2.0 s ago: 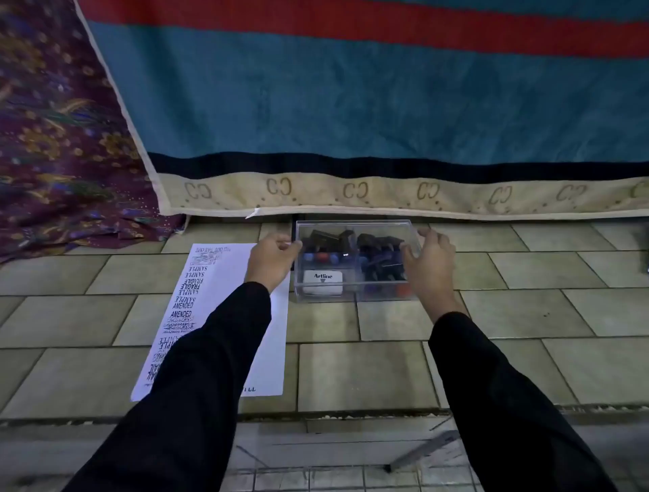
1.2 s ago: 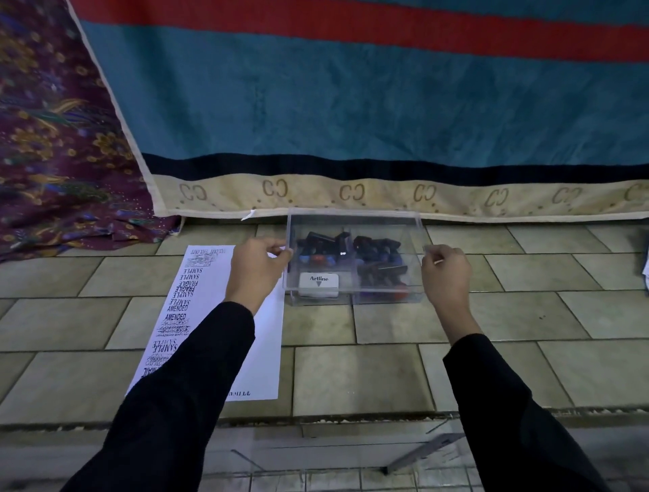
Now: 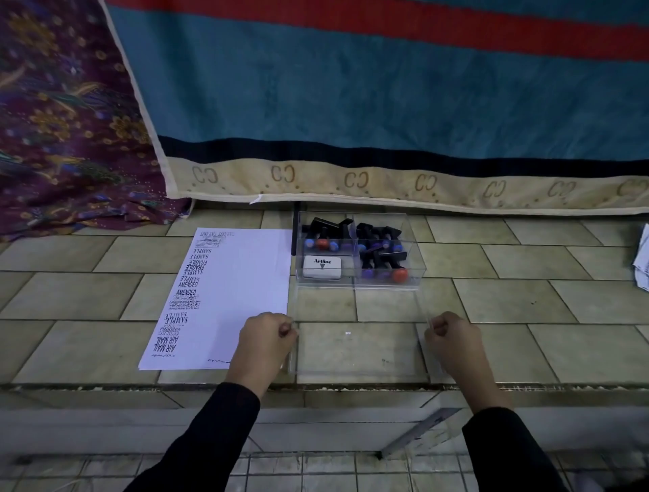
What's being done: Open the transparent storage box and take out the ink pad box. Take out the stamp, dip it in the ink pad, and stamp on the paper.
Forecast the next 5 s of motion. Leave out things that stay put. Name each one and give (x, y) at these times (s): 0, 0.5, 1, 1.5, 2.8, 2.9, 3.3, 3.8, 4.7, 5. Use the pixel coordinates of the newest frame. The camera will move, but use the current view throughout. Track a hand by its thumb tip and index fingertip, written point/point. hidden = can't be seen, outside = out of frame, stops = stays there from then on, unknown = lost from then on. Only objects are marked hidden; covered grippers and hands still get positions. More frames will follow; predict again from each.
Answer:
Artline ink pad box: (322, 266) (322, 266) (322, 266) (320, 265) (318, 303) stops
left hand: (288, 333)/(280, 342) (273, 304)/(270, 295) (257, 303)/(263, 300) (255, 301)/(261, 299) (304, 316)/(292, 277) (303, 315)/(292, 279) (305, 314)/(297, 286) (305, 315)/(297, 286) (306, 320)/(295, 295) (307, 323)/(296, 295)
right hand: (430, 332)/(431, 331) (408, 293)/(412, 284) (321, 265)/(324, 251) (334, 270)/(324, 254) (327, 314)/(317, 286) (326, 313)/(317, 288) (319, 311)/(315, 286) (319, 304)/(315, 284) (325, 266)/(324, 264) (327, 262)/(328, 258)

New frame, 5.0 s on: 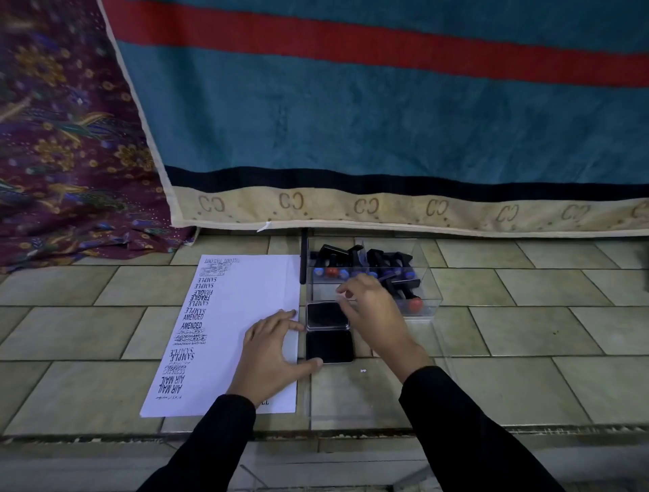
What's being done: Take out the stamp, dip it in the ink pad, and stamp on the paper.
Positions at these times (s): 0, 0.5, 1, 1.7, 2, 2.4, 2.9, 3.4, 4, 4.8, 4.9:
black stamp with purple knob: hidden (402, 283) (400, 272) (334, 317) (336, 318) (332, 321) (327, 323) (325, 324) (324, 326) (262, 249) (255, 246)
left hand: (320, 361)/(307, 330) (303, 325)/(303, 319) (237, 295)/(245, 285) (188, 332)/(186, 311) stops
right hand: (340, 294)/(340, 290) (394, 286)/(406, 287) (393, 271)/(401, 274) (329, 320)/(329, 300) (331, 322)/(333, 307) (325, 325)/(326, 311) (318, 327)/(317, 309) (318, 327)/(317, 316) (317, 329)/(317, 318) (264, 244)/(260, 236) (260, 242)/(255, 235)

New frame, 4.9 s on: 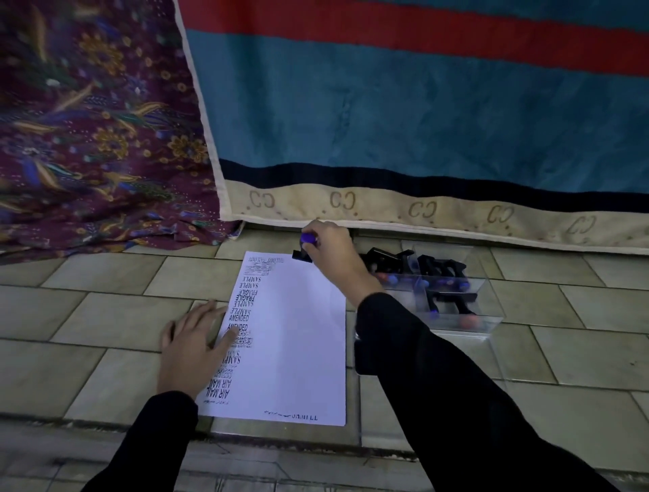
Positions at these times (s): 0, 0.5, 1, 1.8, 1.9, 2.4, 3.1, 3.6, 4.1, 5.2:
black stamp with purple knob: (305, 246) (290, 247) (291, 249) (331, 225) (348, 243) (378, 330) (379, 353) (380, 357) (353, 314) (281, 256)
right hand: (311, 243)/(305, 235) (296, 245)/(288, 241) (302, 245)/(291, 244) (337, 221)/(335, 209) (356, 241)/(357, 228) (380, 331)/(376, 316) (371, 351)/(374, 344) (371, 352)/(375, 349) (348, 311)/(358, 304) (291, 252)/(284, 252)

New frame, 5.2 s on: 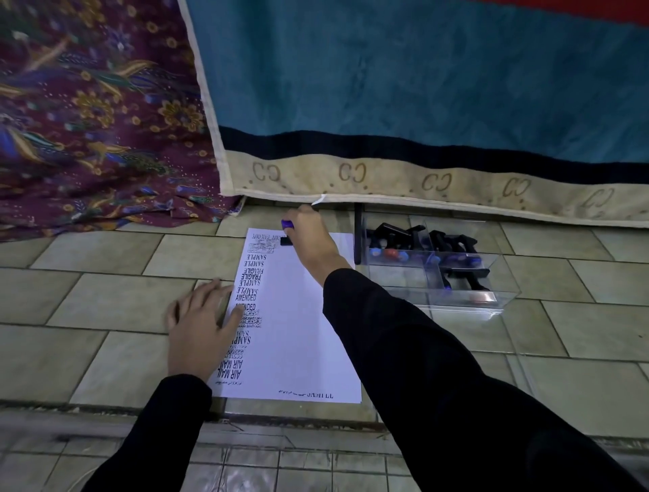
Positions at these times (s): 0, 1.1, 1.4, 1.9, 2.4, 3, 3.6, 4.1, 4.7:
black stamp with purple knob: (288, 232) (344, 205) (430, 265) (438, 321) stops
black stamp with blue knob: (446, 280) (446, 280) (446, 280) (446, 280) (446, 280) (448, 277) (410, 271) (400, 332) (396, 324)
right hand: (298, 228)/(290, 228) (345, 206)/(347, 176) (429, 276)/(431, 256) (432, 340)/(433, 327) (456, 283)/(458, 270) (444, 274)/(460, 279) (410, 276)/(413, 259) (391, 339)/(389, 320) (390, 330)/(386, 309)

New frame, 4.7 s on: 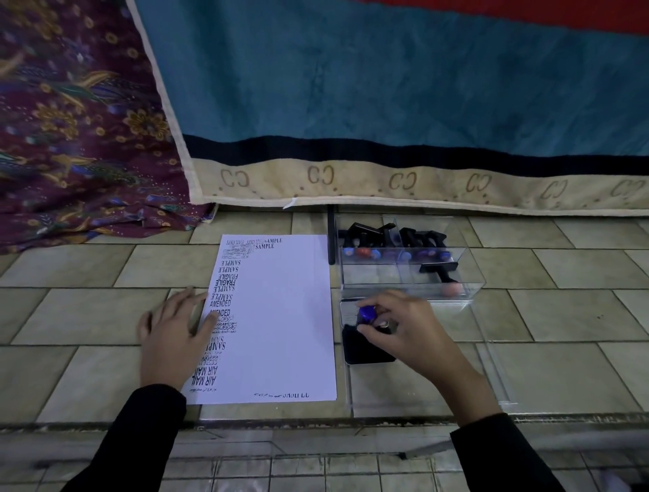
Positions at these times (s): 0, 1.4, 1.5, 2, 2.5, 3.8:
black stamp with blue knob: (366, 320) (258, 244) (259, 245) (305, 208) (359, 302) (367, 324)
right hand: (360, 325)/(356, 306) (274, 243)/(264, 243) (273, 243)/(266, 244) (313, 208)/(312, 195) (355, 305)/(356, 284) (360, 324)/(365, 319)

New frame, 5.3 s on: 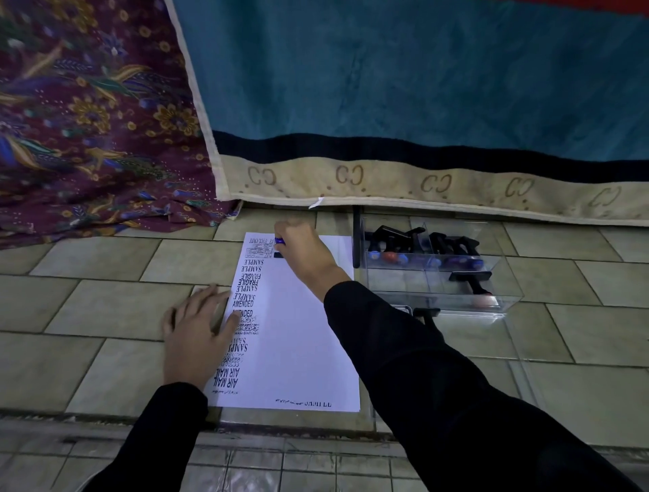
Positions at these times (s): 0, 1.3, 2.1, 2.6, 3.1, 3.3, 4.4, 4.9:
black stamp with blue knob: (279, 246) (445, 293) (446, 331) (450, 333) (450, 333) (450, 333) hidden hidden
black stamp with red knob: (482, 291) (482, 291) (482, 291) (478, 283) (475, 279) (480, 271) (402, 340) (405, 343)
right hand: (286, 241)/(287, 243) (445, 303)/(452, 286) (448, 333)/(461, 320) (484, 281)/(490, 282) (474, 280)/(491, 275) (480, 259)/(499, 252) (390, 349)/(385, 326) (391, 352)/(389, 335)

